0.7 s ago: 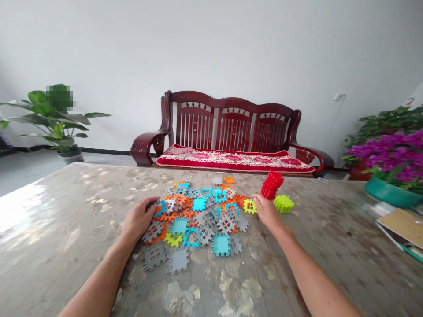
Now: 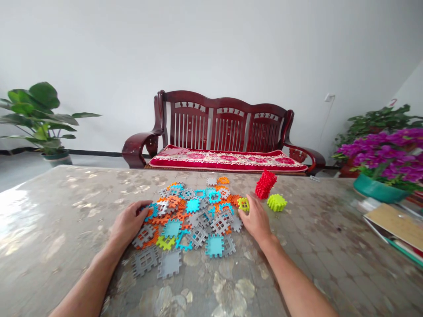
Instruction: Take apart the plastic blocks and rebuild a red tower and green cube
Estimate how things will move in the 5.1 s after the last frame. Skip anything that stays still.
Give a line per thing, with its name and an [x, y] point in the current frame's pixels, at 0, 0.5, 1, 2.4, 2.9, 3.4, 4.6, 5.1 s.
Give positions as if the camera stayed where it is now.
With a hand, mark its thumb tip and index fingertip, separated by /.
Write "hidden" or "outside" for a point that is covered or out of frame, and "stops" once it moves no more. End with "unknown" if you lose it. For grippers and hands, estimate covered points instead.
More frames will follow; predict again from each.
lime green lattice tile: [243, 204] [275, 200] [277, 198] hidden hidden hidden hidden hidden
lime green square tile: [165, 241] [165, 241] [165, 241] [166, 243] [177, 216] [229, 205] [271, 193] [277, 197]
right hand: [242, 208]/[246, 194] [278, 197]/[286, 187] [272, 200]/[286, 190] [168, 245]/[162, 240] [180, 217]/[175, 216] [228, 209]/[229, 197] [267, 194]/[272, 186] [273, 197]/[285, 192]

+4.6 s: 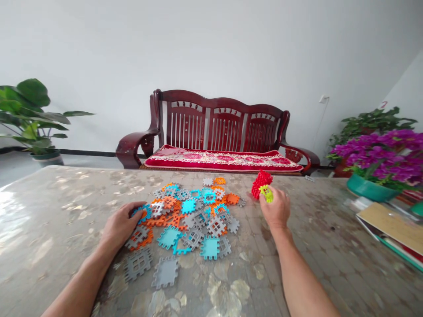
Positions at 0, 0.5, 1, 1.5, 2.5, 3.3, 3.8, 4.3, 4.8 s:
lime green tile stack: [272, 203] [272, 203] [272, 203] [273, 202] [277, 196] stops
right hand: [263, 194]/[268, 187] [268, 198]/[280, 192] [267, 201]/[281, 193] [266, 206]/[288, 195] [272, 201]/[290, 194] [275, 204]/[291, 194] [275, 214]/[282, 200] [275, 209]/[275, 202] [274, 209]/[274, 205]

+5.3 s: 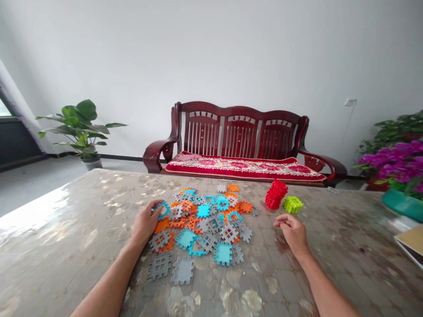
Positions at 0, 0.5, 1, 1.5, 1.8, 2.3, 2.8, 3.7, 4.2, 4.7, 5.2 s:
pile of grey, blue and orange tiles: [202, 227] [202, 227] [201, 231] [202, 231] [205, 231] [209, 237] [211, 231] [214, 230] [214, 224] [214, 219] [210, 226]
grey window tile: hidden hidden hidden hidden hidden hidden hidden [243, 279] [242, 281] [245, 255] [245, 255]
left hand: [162, 206]/[163, 203] [164, 207]/[165, 205] [171, 210]/[170, 201] [179, 218]/[180, 204] [183, 215]/[185, 203] [199, 206]/[198, 193] [191, 290]/[203, 240] [198, 210]/[204, 197] [247, 311]/[248, 256] [231, 243]/[234, 229] [176, 211]/[176, 205]
right hand: [280, 223]/[277, 221] [223, 194]/[224, 181] [217, 201]/[216, 192] [238, 196]/[238, 192] [234, 206]/[233, 202] [222, 206]/[223, 195] [209, 280]/[205, 232] [219, 206]/[221, 191] [244, 218]/[244, 208] [242, 225]/[244, 209] [247, 222]/[245, 210]

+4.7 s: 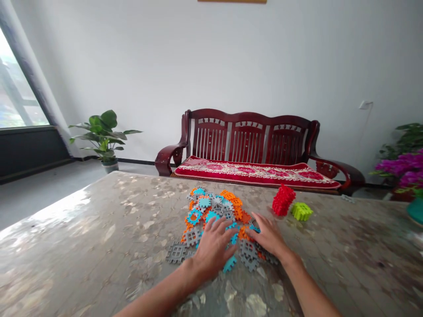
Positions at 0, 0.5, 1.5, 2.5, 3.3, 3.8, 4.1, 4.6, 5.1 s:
orange frame tile: hidden [249, 221] [249, 221] [248, 224] [256, 220] [239, 201] hidden hidden hidden
grey window tile: [249, 257] [249, 257] [249, 257] [253, 239] [180, 303] [180, 303] [180, 303] [188, 274] [189, 264]
left hand: [236, 245]/[239, 233] [184, 213]/[184, 207] [188, 215]/[191, 210] [187, 216]/[191, 212] [188, 216]/[191, 213] [188, 217]/[191, 213] [183, 210]/[188, 205] stops
right hand: [248, 229]/[251, 214] [253, 227]/[252, 215] [241, 227]/[242, 210] [250, 241]/[247, 228] [266, 223]/[260, 222] [248, 206]/[245, 201] [200, 263]/[199, 235] [186, 263]/[188, 235] [192, 248]/[189, 235]

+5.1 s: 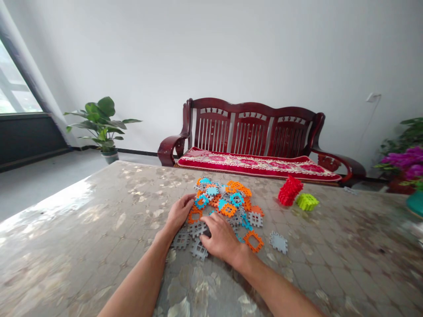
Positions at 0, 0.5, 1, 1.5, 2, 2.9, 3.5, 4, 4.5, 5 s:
pile of grey, blue and orange tiles: [221, 212] [220, 213] [223, 214] [226, 215] [226, 217] [224, 219] [229, 220] [228, 216] [231, 215] [224, 214]
left hand: [194, 200]/[197, 196] [198, 197]/[201, 192] [201, 201]/[202, 193] [194, 194]/[194, 189] [201, 182]/[199, 178] [219, 176]/[219, 177] [232, 202]/[233, 188] [246, 268]/[251, 229] [222, 218]/[221, 200] [201, 200]/[199, 192]
right hand: [203, 235]/[199, 222] [221, 196]/[216, 195] [234, 185]/[232, 188] [264, 206]/[262, 200] [267, 197]/[258, 196] [267, 198]/[259, 200] [263, 198]/[257, 201] [262, 199]/[257, 202] [262, 197]/[257, 200] [255, 198]/[251, 195]

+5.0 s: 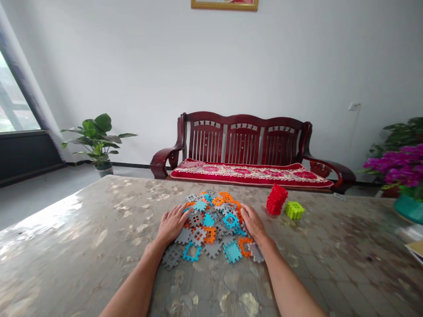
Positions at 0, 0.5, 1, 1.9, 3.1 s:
left hand: [188, 213]/[188, 204] [188, 210]/[190, 205] [189, 210]/[190, 207] [188, 210]/[191, 207] [190, 196]/[187, 191]
right hand: [242, 209]/[239, 205] [246, 205]/[242, 202] [246, 207]/[243, 204] [247, 203]/[246, 200] [285, 225]/[279, 214]

